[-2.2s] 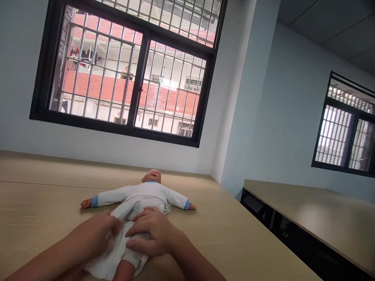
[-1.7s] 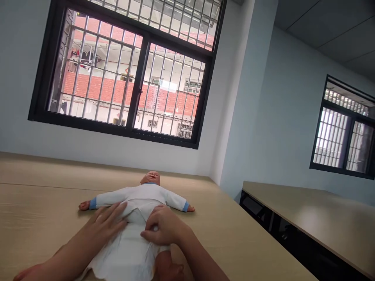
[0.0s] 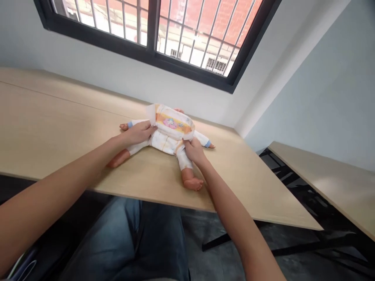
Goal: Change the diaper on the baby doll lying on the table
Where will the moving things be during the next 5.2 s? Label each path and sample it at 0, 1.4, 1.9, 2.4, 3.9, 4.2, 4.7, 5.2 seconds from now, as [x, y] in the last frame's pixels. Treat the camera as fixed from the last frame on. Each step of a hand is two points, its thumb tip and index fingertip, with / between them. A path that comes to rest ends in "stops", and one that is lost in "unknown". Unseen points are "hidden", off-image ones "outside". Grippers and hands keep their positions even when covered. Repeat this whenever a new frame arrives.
white printed diaper: [170, 131] [170, 132] [168, 136] [170, 129] [163, 124] [164, 126] [165, 132] [133, 110]
left hand: [159, 127]/[157, 131] [185, 142]/[180, 148] unknown
right hand: [185, 138]/[182, 142] [195, 148]/[194, 150] [194, 152]/[194, 152] [191, 152]/[195, 152] [185, 139]/[189, 140] [182, 143]/[181, 141] [194, 137]/[194, 140] [164, 128]/[163, 131]

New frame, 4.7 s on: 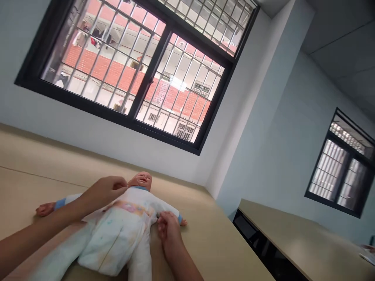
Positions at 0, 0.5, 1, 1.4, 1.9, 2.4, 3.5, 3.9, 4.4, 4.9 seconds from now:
white printed diaper: [117, 234] [110, 237] [114, 240] [116, 239] [116, 237] [117, 240] [119, 237] [116, 238] [115, 241] [118, 237]
right hand: [161, 214]/[162, 216] [122, 209]/[119, 214] [83, 232]/[88, 226] [84, 232]/[89, 226] [87, 232]/[86, 234] [95, 226]/[101, 229] unknown

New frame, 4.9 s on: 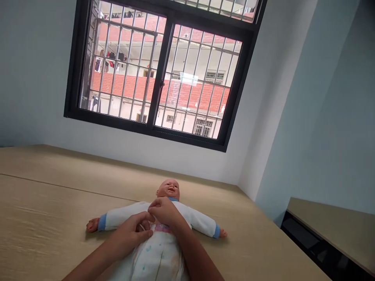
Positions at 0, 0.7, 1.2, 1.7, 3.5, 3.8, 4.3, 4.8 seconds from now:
white printed diaper: [157, 254] [155, 254] [157, 256] [160, 256] [156, 261] [157, 261] [158, 256] [158, 258]
left hand: [155, 230]/[155, 223] [150, 216]/[145, 222] [153, 227]/[154, 234] [158, 250]/[163, 226] [139, 257]/[137, 244] [145, 260]/[132, 267] [146, 250]/[132, 254] [150, 250]/[133, 255]
right hand: [152, 212]/[147, 213] [150, 216]/[148, 212] [155, 206]/[154, 204] [193, 238]/[189, 232] [193, 276]/[186, 254] outside/[172, 261] [185, 278]/[182, 270] [180, 267]/[181, 274]

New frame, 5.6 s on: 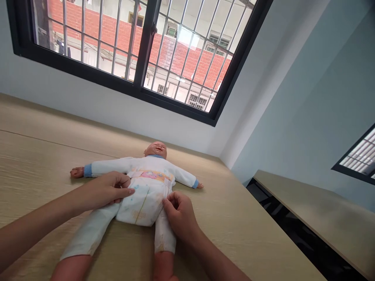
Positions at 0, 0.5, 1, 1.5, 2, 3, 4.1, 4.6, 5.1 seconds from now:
left hand: [137, 190]/[120, 194] [135, 188]/[118, 191] [134, 181]/[122, 188] [133, 182]/[120, 189] [133, 182]/[120, 189] [131, 183]/[119, 189] [132, 180]/[122, 187] [140, 193]/[147, 173] [138, 184]/[138, 177]
right hand: [164, 200]/[166, 206] [166, 203]/[169, 209] [165, 204]/[168, 209] [165, 206]/[167, 210] [165, 207]/[166, 210] [165, 207]/[167, 210] [165, 206]/[166, 210] [160, 202]/[162, 182] [173, 194]/[170, 191]

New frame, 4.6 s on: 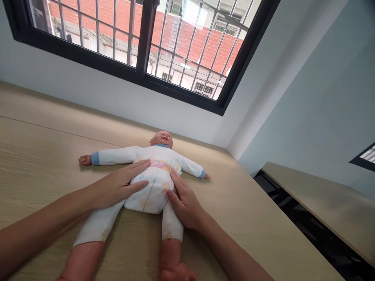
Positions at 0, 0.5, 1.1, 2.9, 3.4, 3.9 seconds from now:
left hand: [147, 181]/[154, 162] [145, 172]/[145, 166] [142, 168]/[143, 162] [144, 176]/[148, 158] stops
right hand: [168, 191]/[169, 171] [180, 183]/[177, 181] [167, 208]/[171, 179] [161, 210]/[160, 187] [162, 211]/[161, 193] [164, 211]/[160, 195]

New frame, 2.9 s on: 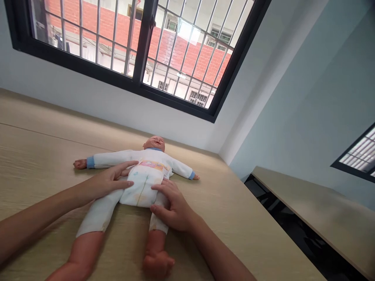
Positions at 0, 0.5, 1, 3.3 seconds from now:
left hand: [136, 179]/[141, 162] [137, 178]/[142, 163] [136, 178]/[142, 162] [126, 161]/[121, 169]
right hand: [150, 209]/[151, 189] [152, 210]/[151, 194] [153, 211]/[150, 196] [177, 170]/[178, 177]

